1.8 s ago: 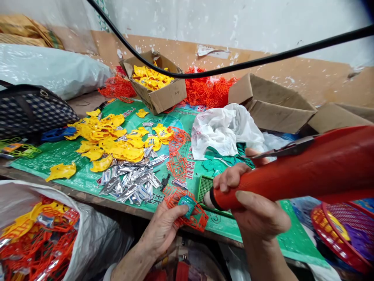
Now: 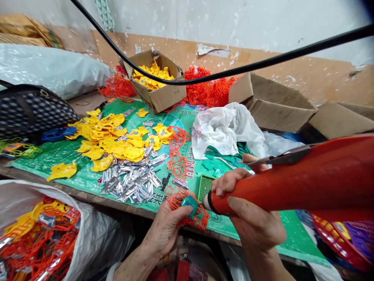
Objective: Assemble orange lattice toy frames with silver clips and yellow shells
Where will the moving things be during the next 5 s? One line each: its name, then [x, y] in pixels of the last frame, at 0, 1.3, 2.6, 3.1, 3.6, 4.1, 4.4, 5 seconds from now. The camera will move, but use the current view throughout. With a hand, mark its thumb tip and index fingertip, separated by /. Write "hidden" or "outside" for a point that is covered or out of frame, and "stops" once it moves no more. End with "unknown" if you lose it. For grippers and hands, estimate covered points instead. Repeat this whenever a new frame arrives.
red electric screwdriver: [298, 180] [303, 180] [247, 147] [245, 148] [295, 158] [290, 178] [289, 178] [296, 192]
left hand: [195, 206]/[195, 197] [195, 209]/[194, 200] [193, 205]/[193, 199] [193, 202]/[193, 195] [190, 198]/[190, 189] [191, 199]/[192, 190] [192, 199]/[193, 189] [195, 202]/[196, 196]
right hand: [227, 193]/[246, 160] [229, 197]/[245, 164] [217, 157]/[220, 156] [215, 157]/[218, 156] [238, 178]/[252, 153] [234, 200]/[247, 161] [228, 200]/[244, 164] [222, 215]/[232, 179]

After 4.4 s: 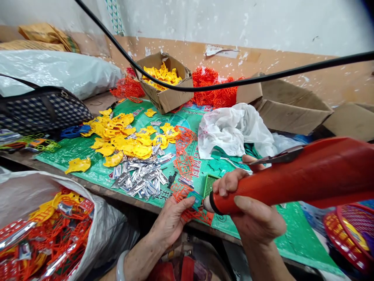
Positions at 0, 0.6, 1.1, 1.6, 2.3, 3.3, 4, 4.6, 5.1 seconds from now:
red electric screwdriver: [298, 178] [305, 192] [263, 152] [298, 87] stops
orange lattice frame with teal plate: [193, 204] [193, 205] [194, 198] [197, 208] [194, 202] [191, 197] [201, 197] stops
silver clip: hidden hidden hidden [272, 191] [210, 195] [198, 198] [202, 208] hidden hidden
left hand: [198, 196]/[199, 188] [201, 200]/[202, 194] [199, 201]/[196, 185] [199, 204]/[195, 192] [192, 204]/[194, 191] [192, 207]/[190, 181] [197, 210]/[204, 195] [196, 219]/[209, 217] [197, 218]/[208, 218]
right hand: [235, 197]/[251, 163] [228, 211]/[239, 177] [229, 165]/[235, 163] [274, 194]/[263, 183] [212, 200]/[209, 195] [200, 201]/[199, 205] [213, 211]/[210, 210] [216, 217]/[212, 215] [215, 217]/[212, 214]

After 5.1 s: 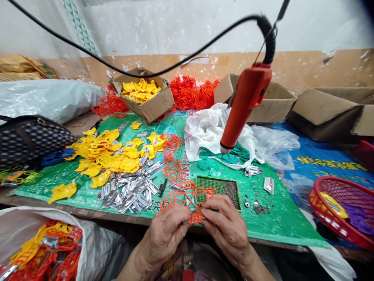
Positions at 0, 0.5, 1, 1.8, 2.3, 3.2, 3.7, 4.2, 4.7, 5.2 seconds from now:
red electric screwdriver: [244, 106] [244, 106] [244, 106] [244, 106] [244, 106] [221, 128] [221, 139] [220, 139] [218, 140] [241, 129]
orange lattice frame with teal plate: [189, 202] [197, 196] [198, 199] [192, 220] [189, 206] [184, 199] [182, 199] [184, 198] [185, 191] [189, 190]
silver clip: hidden [192, 214] [191, 216] [195, 238] [187, 207] [182, 194] [181, 193] [183, 193] [184, 195] [188, 194]
left hand: [187, 223]/[196, 220] [184, 220]/[189, 210] [181, 219]/[190, 219] [190, 244]/[195, 255] [188, 209]/[189, 227] [186, 198]/[193, 199] [185, 197]/[191, 194] [186, 197]/[192, 197] [188, 198]/[194, 203] [191, 196]/[196, 197]
right hand: [204, 217]/[199, 215] [207, 213]/[200, 210] [209, 217]/[202, 212] [198, 237]/[201, 239] [212, 189]/[213, 176] [201, 140]/[205, 132] [201, 150]/[207, 145] [200, 150]/[206, 144] [198, 152]/[204, 147] [209, 148]/[217, 132]

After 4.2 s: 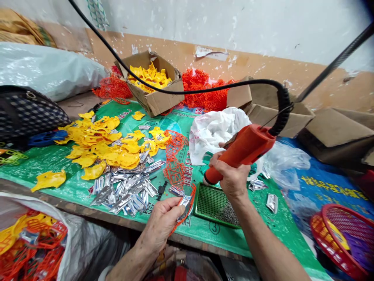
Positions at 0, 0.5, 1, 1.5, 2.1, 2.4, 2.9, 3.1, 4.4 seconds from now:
red electric screwdriver: [240, 152] [237, 153] [278, 150] [271, 165] [268, 166] [267, 167] [270, 166] [272, 170] [241, 157]
orange lattice frame with teal plate: [186, 208] [188, 200] [191, 197] [189, 201] [187, 202] [187, 202] [186, 203] stops
left hand: [189, 207]/[194, 207] [191, 209]/[195, 214] [193, 205]/[197, 206] [194, 207]/[196, 205] [191, 207]/[197, 202] [191, 208]/[197, 202] [194, 206]/[197, 200] [193, 206]/[196, 200] [189, 198]/[183, 199]
right hand: [212, 159]/[220, 152] [210, 160]/[216, 155] [229, 162]/[240, 145] [220, 180]/[232, 153] [221, 182]/[232, 152] [219, 183]/[228, 152] [212, 184]/[222, 158] [211, 187]/[223, 160] [209, 164]/[215, 164]

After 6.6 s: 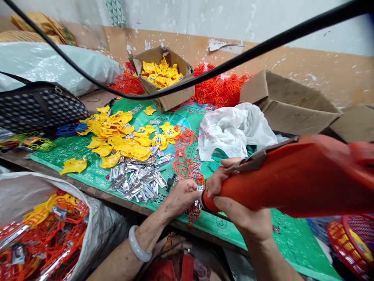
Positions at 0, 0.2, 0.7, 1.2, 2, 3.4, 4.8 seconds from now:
red electric screwdriver: [289, 180] [291, 194] [282, 182] [282, 133] [306, 100] stops
orange lattice frame with teal plate: [196, 203] [198, 199] [200, 191] [195, 215] [136, 225] [177, 216] [196, 199]
silver clip: hidden hidden hidden hidden hidden [189, 220] [192, 208]
right hand: [212, 196]/[222, 167] [212, 196]/[226, 172] [241, 184]/[256, 160] [217, 172]/[232, 157] [162, 181]/[161, 184] [189, 225]/[191, 208] [196, 214]/[196, 214]

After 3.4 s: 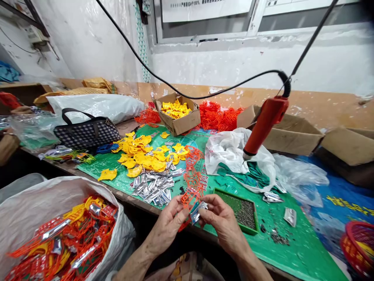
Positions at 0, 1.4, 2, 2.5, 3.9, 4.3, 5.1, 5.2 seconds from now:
orange lattice frame with teal plate: [190, 208] [205, 198] [208, 197] [210, 201] [207, 206] [207, 208] [212, 209] [213, 209]
silver clip: hidden hidden [208, 189] [209, 186] [208, 191] [209, 194] [221, 197] [222, 199]
silver clip: [200, 209] [201, 203] [205, 208] [208, 217] hidden hidden [204, 220] [204, 220]
left hand: [189, 208]/[195, 197] [193, 194]/[197, 190] [197, 203]/[205, 203] [202, 214]/[208, 204] [206, 221]/[209, 217] [205, 224]/[209, 219] [199, 222]/[205, 215] [198, 221]/[206, 217]
right hand: [200, 209]/[201, 203] [205, 207]/[205, 208] [214, 214]/[211, 204] [216, 221]/[214, 216] [214, 224]/[214, 217] [211, 228]/[212, 223] [217, 228]/[217, 227] [218, 228]/[217, 227]

